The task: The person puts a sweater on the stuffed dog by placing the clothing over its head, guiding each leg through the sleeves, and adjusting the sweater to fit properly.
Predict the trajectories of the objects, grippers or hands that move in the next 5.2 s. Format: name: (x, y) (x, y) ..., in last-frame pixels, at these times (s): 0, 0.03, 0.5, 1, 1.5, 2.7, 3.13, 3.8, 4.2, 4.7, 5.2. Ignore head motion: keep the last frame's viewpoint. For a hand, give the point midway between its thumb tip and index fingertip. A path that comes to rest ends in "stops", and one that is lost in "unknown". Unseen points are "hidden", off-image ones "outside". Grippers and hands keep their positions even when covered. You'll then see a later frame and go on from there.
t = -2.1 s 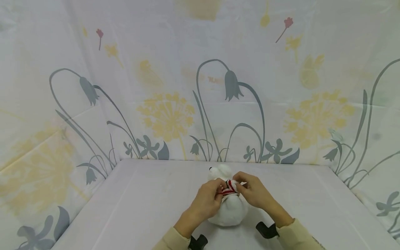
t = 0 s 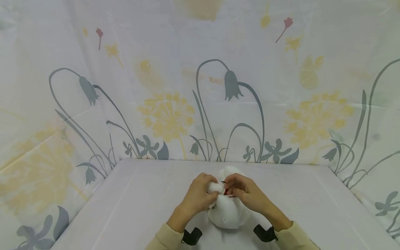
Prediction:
white stuffed dog: (227, 198) (227, 198) (219, 195) (219, 195) (216, 193) (214, 183) stops
red and white striped sweater: (226, 190) (226, 190) (219, 187) (219, 187) (216, 184) (216, 183) (215, 187) stops
left hand: (219, 187) (217, 187) (207, 185) (221, 198) (216, 195) (214, 191) (213, 201) (209, 201) (210, 197) (207, 176) (207, 177)
right hand: (229, 186) (229, 186) (226, 192) (224, 196) (223, 194) (224, 191) (228, 199) (230, 199) (230, 198) (222, 175) (220, 175)

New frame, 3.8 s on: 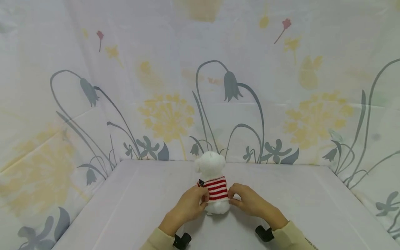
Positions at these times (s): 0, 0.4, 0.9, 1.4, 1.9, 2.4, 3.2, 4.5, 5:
red and white striped sweater: (216, 189) (215, 187) (214, 186) (214, 187) (214, 185) (214, 186) (218, 186) (213, 191) (227, 193)
left hand: (209, 202) (210, 197) (206, 177) (207, 178) (206, 175) (204, 175) (213, 186) (209, 159) (211, 170)
right hand: (230, 200) (230, 199) (222, 175) (220, 176) (222, 173) (222, 175) (224, 182) (213, 174) (226, 174)

